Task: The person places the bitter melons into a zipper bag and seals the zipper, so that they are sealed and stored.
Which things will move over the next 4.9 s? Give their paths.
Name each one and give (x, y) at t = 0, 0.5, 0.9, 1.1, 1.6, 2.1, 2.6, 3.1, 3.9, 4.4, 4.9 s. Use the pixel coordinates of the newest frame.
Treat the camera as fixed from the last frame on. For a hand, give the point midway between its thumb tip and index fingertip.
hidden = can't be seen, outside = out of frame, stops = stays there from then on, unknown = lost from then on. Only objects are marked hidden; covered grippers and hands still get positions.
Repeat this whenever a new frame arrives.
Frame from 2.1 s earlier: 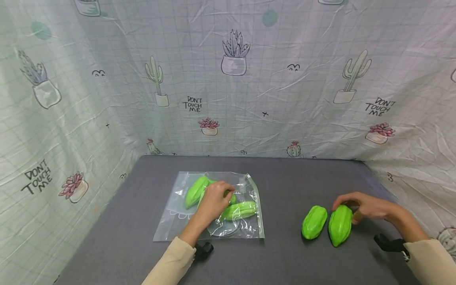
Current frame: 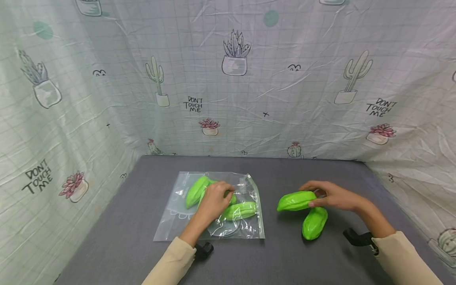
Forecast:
green bitter melon: (296, 201) (287, 200) (280, 200) (279, 200) (277, 201) (272, 204) (264, 208) (260, 211) (254, 211) (250, 212) (244, 214)
right hand: (303, 198) (293, 199) (284, 198) (283, 198) (280, 200) (276, 203) (270, 206) (269, 209) (265, 211) stops

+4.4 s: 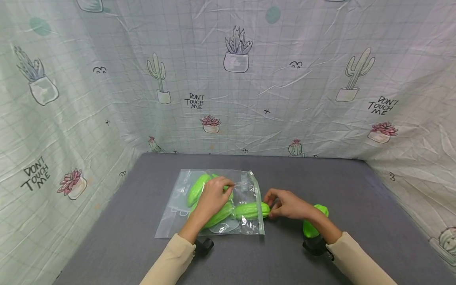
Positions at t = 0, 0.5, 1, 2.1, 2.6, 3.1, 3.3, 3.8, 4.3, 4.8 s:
green bitter melon: (252, 211) (246, 212) (234, 213) stops
green bitter melon: (315, 221) (315, 221) (315, 221) (315, 221) (315, 221) (314, 221) (315, 221) (315, 221) (313, 219) (311, 213)
right hand: (266, 211) (265, 213) (259, 216) (287, 204) (310, 199) (318, 209) (318, 212) (319, 214) (318, 213) (315, 208)

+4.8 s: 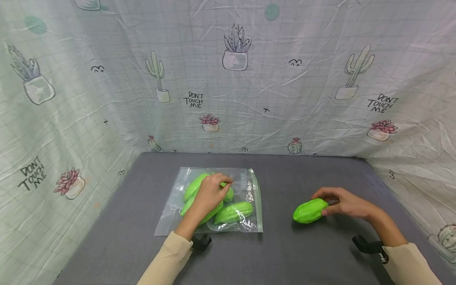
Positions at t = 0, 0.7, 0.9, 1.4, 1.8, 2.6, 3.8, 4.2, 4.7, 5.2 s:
green bitter melon: (311, 211) (298, 208) (293, 206) (283, 204) (279, 205) (274, 206) (262, 204) (262, 205) (259, 205) (256, 203)
right hand: (315, 206) (303, 204) (298, 202) (289, 201) (284, 202) (280, 203) (269, 202) (270, 203) (268, 203) (265, 201)

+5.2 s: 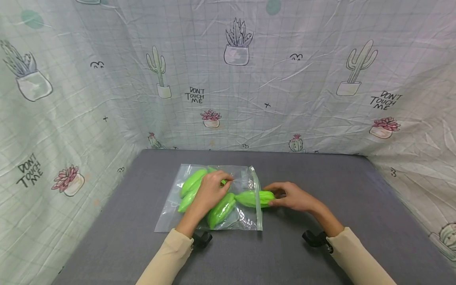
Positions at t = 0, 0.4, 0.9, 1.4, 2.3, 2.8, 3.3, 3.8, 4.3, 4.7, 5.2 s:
green bitter melon: (255, 199) (253, 195) (251, 194) (247, 193) (241, 189) stops
left hand: (231, 182) (231, 181) (230, 181) (231, 181) (230, 181) (230, 181) (231, 182) (233, 184) (235, 183) (233, 174) (231, 164)
right hand: (265, 198) (264, 194) (264, 195) (260, 193) (256, 189) (255, 191) (263, 194) (268, 201) (269, 208) (257, 227) (239, 250)

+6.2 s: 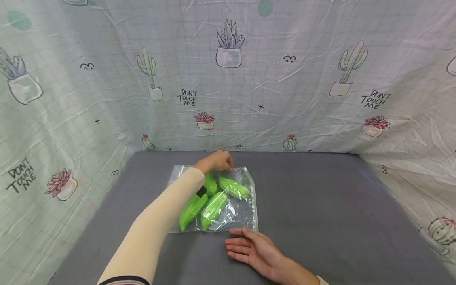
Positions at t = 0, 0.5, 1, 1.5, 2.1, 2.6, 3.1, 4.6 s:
clear zipper bag: (207, 199) (211, 204) (218, 212) (231, 216) (244, 217) stops
green bitter melon: (214, 209) (220, 211) (238, 210) (250, 207) (258, 203) stops
green bitter melon: (193, 211) (200, 217) (223, 224) (248, 226) (264, 222) stops
green bitter melon: hidden hidden (189, 215) (208, 234) (229, 244) stops
green bitter melon: (209, 183) (207, 186) (208, 194) (214, 205) (225, 213) stops
green bitter melon: (184, 205) (185, 209) (205, 226) (231, 234) (253, 236) stops
left hand: (231, 171) (223, 169) (214, 172) (210, 182) (209, 192) (207, 189) (211, 176) (219, 168)
right hand: (235, 230) (246, 223) (267, 204) (273, 191) (273, 180) (273, 179) (279, 171) (216, 164)

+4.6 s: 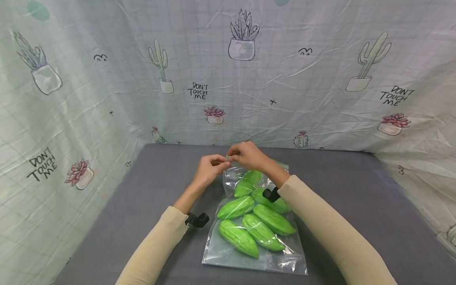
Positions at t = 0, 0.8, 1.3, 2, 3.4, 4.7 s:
right hand: (227, 159) (227, 161) (230, 162) (233, 162) (236, 163) (238, 163)

